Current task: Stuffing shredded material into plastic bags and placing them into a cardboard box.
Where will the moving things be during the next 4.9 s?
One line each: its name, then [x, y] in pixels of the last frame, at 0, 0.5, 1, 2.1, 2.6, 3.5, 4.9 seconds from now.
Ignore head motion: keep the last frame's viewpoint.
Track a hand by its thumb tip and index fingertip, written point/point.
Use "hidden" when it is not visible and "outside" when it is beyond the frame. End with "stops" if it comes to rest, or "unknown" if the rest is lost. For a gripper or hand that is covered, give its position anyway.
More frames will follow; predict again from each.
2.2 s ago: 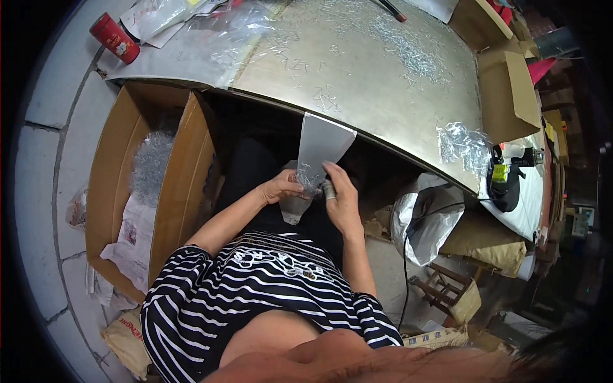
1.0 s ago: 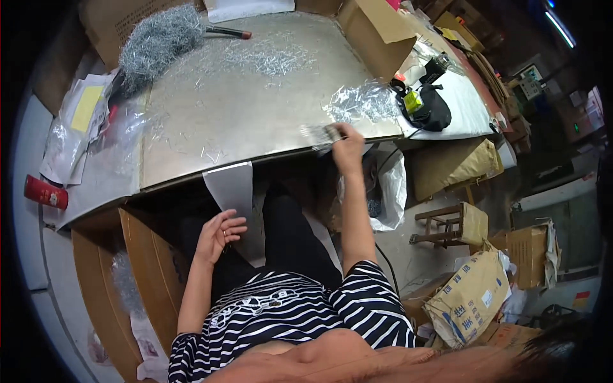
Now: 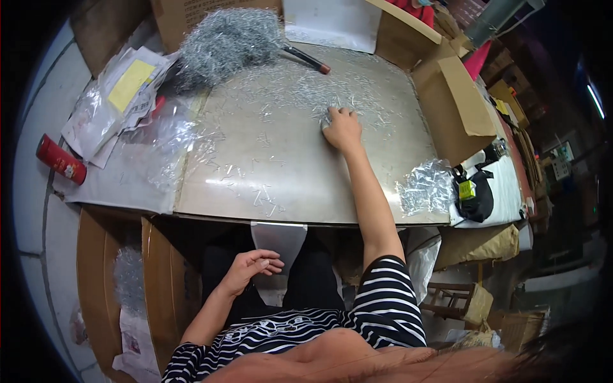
small clear bag of metal pins: hidden hidden [182, 156] [269, 269] [274, 287] [276, 272] [272, 284]
left hand: [267, 260]/[278, 256] [205, 205]/[208, 194] [208, 170]/[191, 153] [265, 256]/[265, 255] [266, 280]/[260, 276] [254, 246]/[280, 262] [266, 284]/[272, 272]
right hand: [328, 127]/[331, 110] [329, 110]/[330, 104] [357, 96]/[347, 95] [272, 254]/[270, 236] [291, 277]/[289, 271] [306, 263]/[294, 246] [282, 274]/[281, 268]

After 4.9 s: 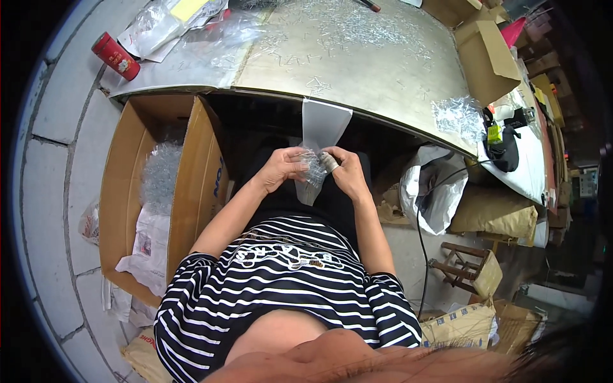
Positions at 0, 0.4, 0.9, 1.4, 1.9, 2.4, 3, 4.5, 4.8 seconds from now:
small clear bag of metal pins: [311, 167] [331, 150] [444, 119] hidden hidden hidden hidden hidden hidden
small clear bag of metal pins: hidden hidden hidden hidden hidden [251, 66] [261, 82] [314, 170] [314, 168]
left hand: [307, 162]/[314, 155] [298, 136]/[315, 151] [295, 133]/[302, 137] [263, 85]/[267, 73] [272, 78]/[278, 71] [277, 85]/[264, 67] [261, 89]/[259, 88] [306, 149]/[318, 157] [296, 146]/[319, 164]
right hand: [323, 158]/[322, 154] [346, 143]/[345, 143] [452, 127]/[453, 117] [424, 50]/[437, 49] [402, 65]/[406, 51] [371, 80]/[380, 63] [336, 83]/[341, 66] [330, 108]/[328, 86] [347, 142]/[340, 129]

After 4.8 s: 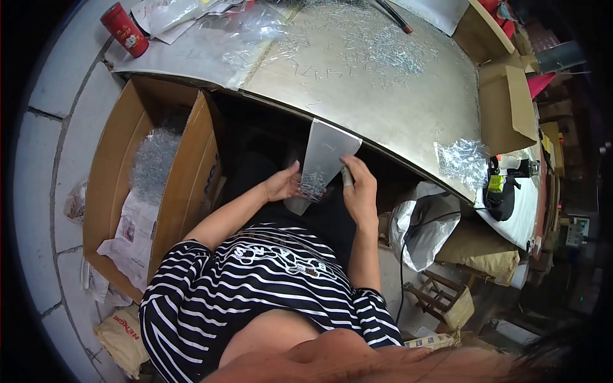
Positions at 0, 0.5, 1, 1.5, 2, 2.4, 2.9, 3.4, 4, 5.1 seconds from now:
small clear bag of metal pins: [310, 186] [308, 187] [294, 193] [307, 175] [318, 162] [322, 166] [416, 150] hidden hidden hidden
small clear bag of metal pins: hidden hidden hidden hidden hidden hidden hidden [270, 50] [271, 88] [307, 195]
left hand: [296, 159]/[316, 182] [311, 197]/[313, 188] [300, 178]/[302, 186] [305, 167]/[314, 165] [314, 165]/[318, 160] [319, 156]/[325, 152] [300, 148]/[306, 151] [270, 71]/[265, 59] [275, 110]/[275, 96] [300, 188]/[296, 181]
right hand: [350, 171]/[345, 157] [322, 184]/[318, 167] [342, 176]/[340, 165] [319, 175]/[321, 166] [333, 145]/[332, 140] [333, 153]/[331, 141] [430, 154]/[429, 150] [426, 126]/[436, 110] [371, 86]/[369, 67] [338, 185]/[335, 181]

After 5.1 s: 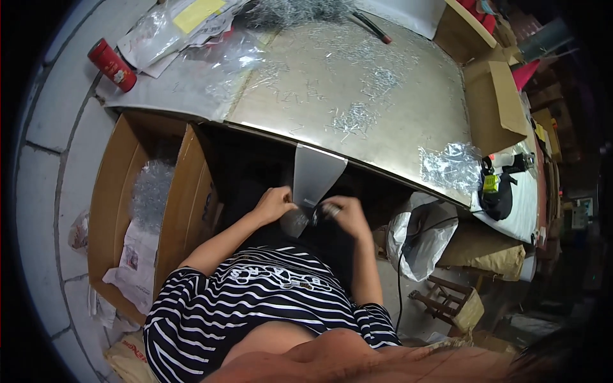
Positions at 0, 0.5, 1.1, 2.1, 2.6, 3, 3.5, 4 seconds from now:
small clear bag of metal pins: [301, 216] [301, 203] [296, 210] [300, 210] [302, 213] [294, 223] [302, 215] [422, 166]
left hand: [293, 210]/[289, 203] [291, 178]/[308, 190] [281, 175]/[301, 197] [292, 221]/[305, 208] [301, 220]/[307, 207] [298, 209]/[303, 211] [300, 209]/[305, 198] [288, 197]/[293, 198]
right hand: [330, 205]/[326, 201] [341, 155]/[334, 131] [340, 163]/[338, 147] [340, 174]/[332, 159] [313, 212]/[305, 196] [314, 203]/[314, 192] [312, 204]/[313, 199] [432, 172]/[435, 163]

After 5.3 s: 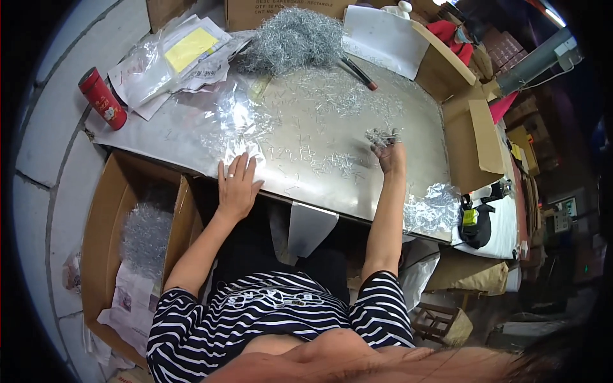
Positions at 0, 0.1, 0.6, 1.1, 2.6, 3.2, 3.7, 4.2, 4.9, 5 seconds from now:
small clear bag of metal pins: [243, 153] [250, 157] [266, 176] [303, 244] [295, 261] [295, 261] [293, 261] [289, 272] [400, 214] [404, 211]
left hand: [260, 183]/[253, 160] [259, 190]/[256, 169] [257, 169]/[255, 171] [299, 229]/[298, 226] [277, 231]/[303, 250] [297, 260]/[299, 252] [286, 270]/[293, 260] [293, 264]/[297, 262] [383, 226]/[386, 201] [393, 224]/[397, 196]
right hand: [393, 130]/[382, 131] [397, 131]/[387, 131] [336, 158]/[342, 143] [304, 232]/[306, 222] [328, 246]/[320, 234] [282, 203]/[279, 190] [323, 235]/[309, 219] [305, 258]/[302, 248] [408, 221]/[411, 219] [417, 219]/[422, 216]

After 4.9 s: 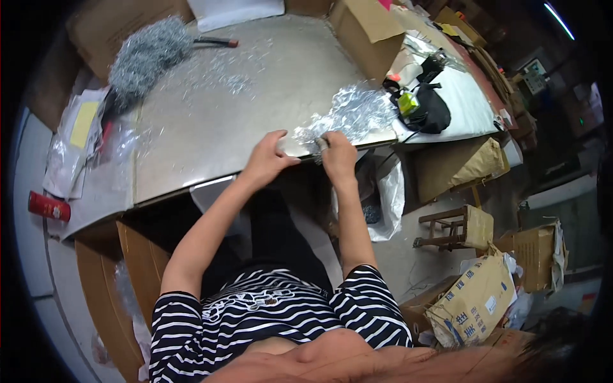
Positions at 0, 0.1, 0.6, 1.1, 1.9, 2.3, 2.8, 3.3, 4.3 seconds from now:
stack of filled clear bags: [358, 112] [358, 112] [344, 120] [342, 123] [334, 119] [326, 120] [324, 120] [318, 117] [313, 121]
left hand: [291, 161]/[282, 135] [307, 152]/[296, 123] [311, 148]/[301, 118] [315, 145]/[302, 114] [331, 139]/[311, 108] [331, 139]/[312, 110] [320, 133]/[312, 110] [287, 91]/[277, 92] [293, 88]/[293, 81]
right hand: [321, 141]/[324, 137] [329, 134]/[334, 127] [382, 98]/[389, 101] [371, 100]/[373, 103] [340, 92]/[346, 99] [318, 113]/[335, 101] [321, 127]/[330, 106] [319, 130]/[330, 108] [319, 132]/[326, 106]

